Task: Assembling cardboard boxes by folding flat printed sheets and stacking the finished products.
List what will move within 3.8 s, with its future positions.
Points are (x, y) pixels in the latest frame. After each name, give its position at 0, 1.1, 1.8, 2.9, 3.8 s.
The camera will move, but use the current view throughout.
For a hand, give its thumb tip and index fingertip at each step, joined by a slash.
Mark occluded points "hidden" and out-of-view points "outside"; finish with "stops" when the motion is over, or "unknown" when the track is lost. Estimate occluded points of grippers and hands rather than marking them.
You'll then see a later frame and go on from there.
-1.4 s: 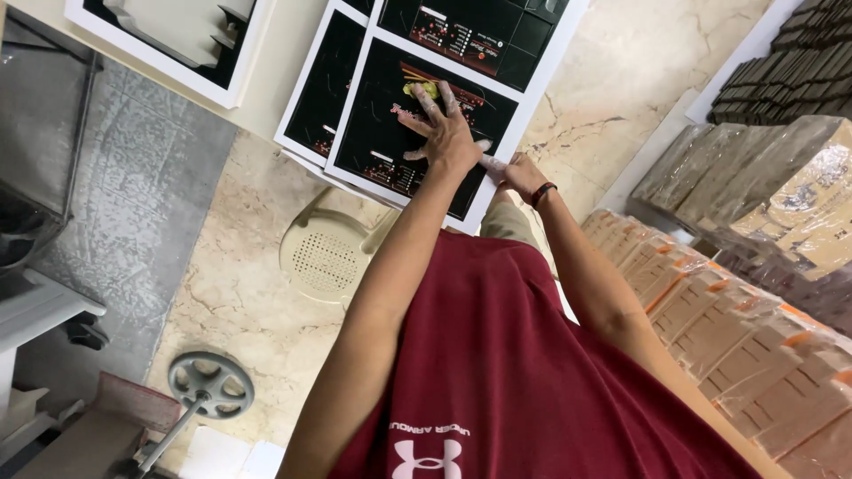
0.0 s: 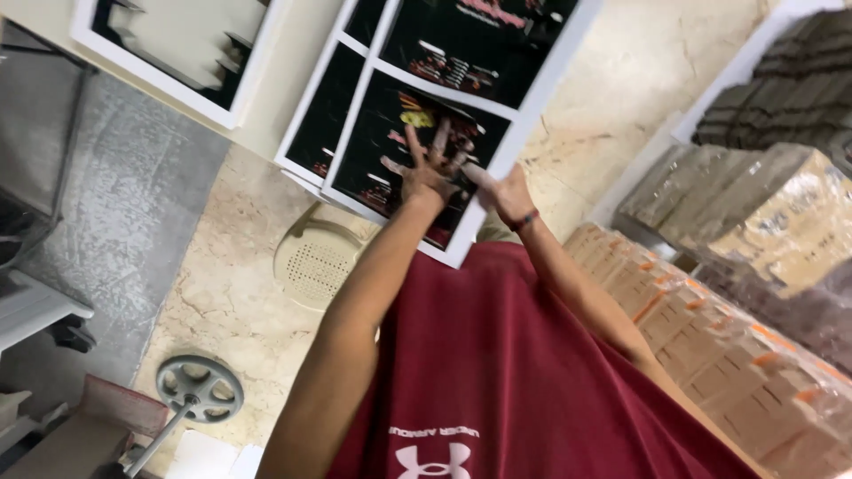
white-bordered die-cut printed sheet: (446, 90) (475, 108) (528, 85) (423, 93) (426, 77)
left hand: (454, 185)/(470, 150) (444, 73)/(408, 30) (393, 108)/(353, 73) (373, 183)/(330, 208) (527, 15)/outside
right hand: (461, 159)/(469, 156) (520, 119)/(523, 120) (600, 79)/(603, 81) outside outside/(590, 20)

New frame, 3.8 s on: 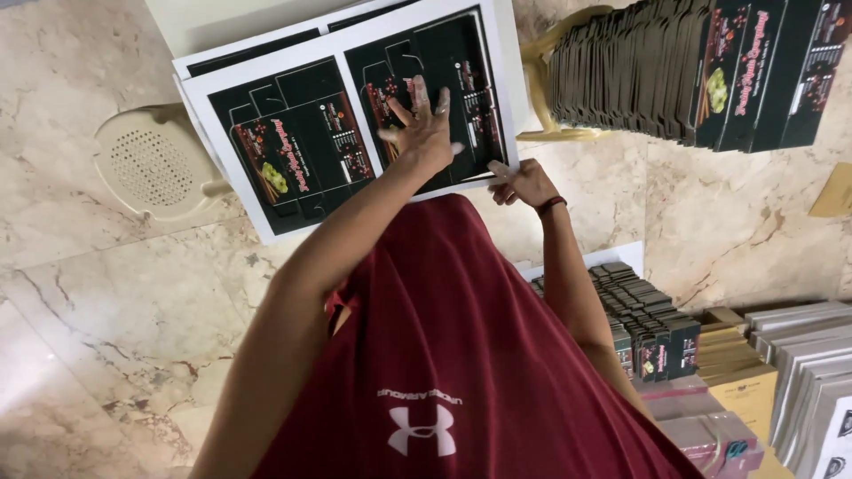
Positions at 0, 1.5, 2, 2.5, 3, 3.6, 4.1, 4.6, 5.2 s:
white-bordered die-cut printed sheet: (362, 122) (382, 118) (382, 121) (392, 111) (402, 116) (380, 114) (372, 119) (397, 124) (371, 130)
dark green printed box blank: hidden hidden hidden hidden (458, 99) (459, 93) (630, 185) (831, 67) (740, 64)
left hand: (460, 150)/(444, 90) (421, 145)/(477, 147) (425, 144)/(475, 138) (475, 201)/(489, 149) (483, 186)/(491, 169) (442, 200)/(451, 169) (472, 188)/(473, 171) (486, 186)/(478, 149) (289, 247)/(274, 227)
right hand: (487, 161)/(491, 191) (440, 159)/(434, 170) (436, 149)/(444, 143) (516, 167)/(517, 167) (513, 148)/(524, 144) (504, 142)/(500, 146) (673, 245)/(694, 236) outside (818, 129)/(787, 165)

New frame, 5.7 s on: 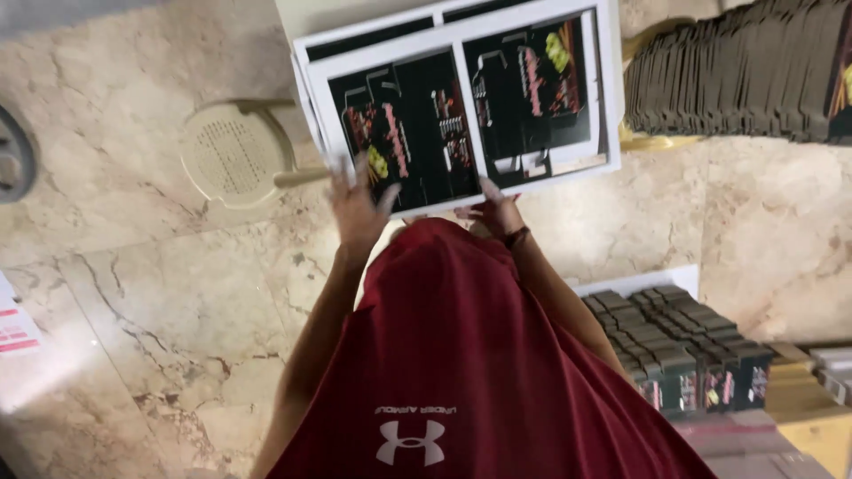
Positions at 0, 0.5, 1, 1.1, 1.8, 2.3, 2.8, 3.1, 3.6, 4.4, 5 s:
white-bordered die-cut printed sheet: (470, 117) (470, 107) (482, 126) (484, 125) (483, 112) (480, 106) (479, 109) (480, 105) (495, 78) outside outside
left hand: (402, 185)/(363, 150) (458, 168)/(423, 113) (408, 182)/(459, 141) (422, 194)/(459, 143) (426, 194)/(459, 131) (387, 157)/(390, 125) (386, 177)/(339, 178) (375, 174)/(353, 173) (372, 146)/(336, 141) outside outside
right hand: (479, 182)/(473, 197) (478, 177)/(477, 176) (420, 199)/(417, 209) (433, 207)/(435, 224) (423, 182)/(419, 189) (471, 229)/(479, 239) (606, 100)/(631, 89) (617, 76)/(635, 74) (650, 66)/(667, 55) outside outside

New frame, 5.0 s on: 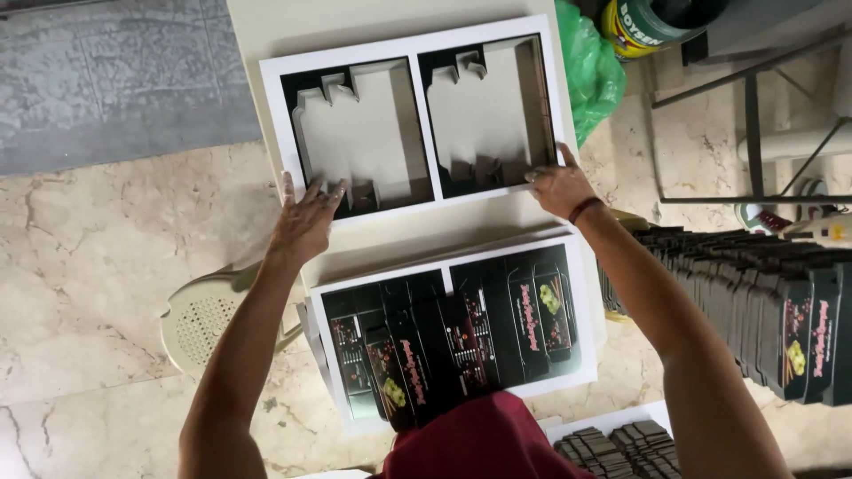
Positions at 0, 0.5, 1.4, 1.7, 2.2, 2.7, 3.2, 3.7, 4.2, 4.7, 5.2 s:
white-bordered die-cut printed sheet: (425, 124) (437, 178) stops
dark green printed box blank: (429, 357) (431, 371) (460, 369) (463, 369) (777, 391) (827, 334) (831, 327) stops
left hand: (328, 227)/(346, 181) (377, 369)/(316, 351) (406, 421)/(377, 420) (406, 401)/(381, 383) (732, 432)/(701, 363) (822, 379)/(785, 321) (726, 382)/(714, 351) (420, 378)/(406, 355) (349, 305)/(343, 277) (340, 305)/(333, 287) (345, 315)/(335, 292)
right hand: (526, 188)/(529, 183) (516, 327)/(521, 301) (520, 386)/(516, 368) (526, 399)/(525, 371) outside outside outside (596, 351)/(608, 342) (577, 341)/(587, 339) stops

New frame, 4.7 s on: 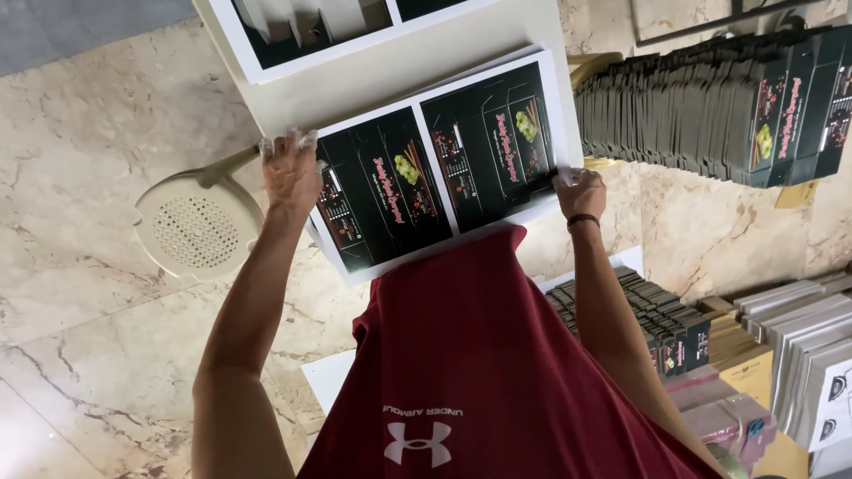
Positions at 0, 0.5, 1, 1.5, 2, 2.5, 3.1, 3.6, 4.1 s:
white-bordered die-cut printed sheet: (437, 168) (436, 167) (437, 168) (455, 174) (459, 201) (466, 202) (458, 198) (456, 199) (470, 197)
left hand: (321, 162)/(309, 141) (328, 162)/(313, 145) (352, 260)/(353, 251) (358, 282)/(361, 276) (380, 293)/(355, 288) (529, 205)/(485, 176) (553, 194)/(511, 139) (539, 190)/(547, 141) (547, 191)/(538, 146)
right hand: (557, 177)/(570, 173) (555, 178)/(568, 172) (558, 171)/(567, 169) (566, 179)/(574, 176) (580, 207)/(582, 200) (574, 204)/(570, 196) (553, 203)/(568, 193) (546, 119)/(557, 137) (541, 127)/(541, 142)

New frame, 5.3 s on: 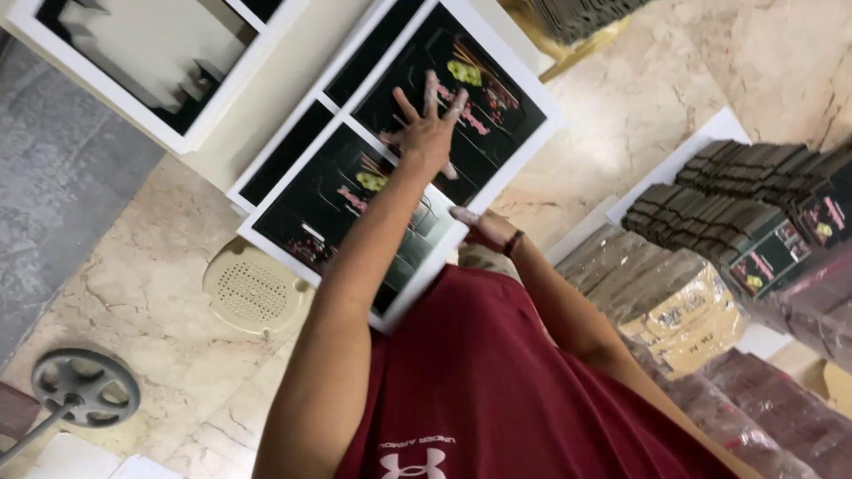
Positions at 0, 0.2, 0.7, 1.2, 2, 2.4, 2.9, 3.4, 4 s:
left hand: (454, 174)/(464, 89) (471, 150)/(467, 83) (509, 144)/(488, 70) (474, 165)/(490, 109) (489, 130)/(487, 67) (400, 115)/(372, 68) (408, 151)/(428, 94) (365, 149)/(331, 103) (375, 278)/(368, 222)
right hand: (451, 208)/(452, 222) (490, 172)/(481, 183) (501, 161)/(512, 183) (500, 145)/(500, 165) (501, 137)/(488, 160) (473, 195)/(465, 202) (413, 230)/(428, 254) (432, 227)/(427, 238) (377, 294)/(394, 277)

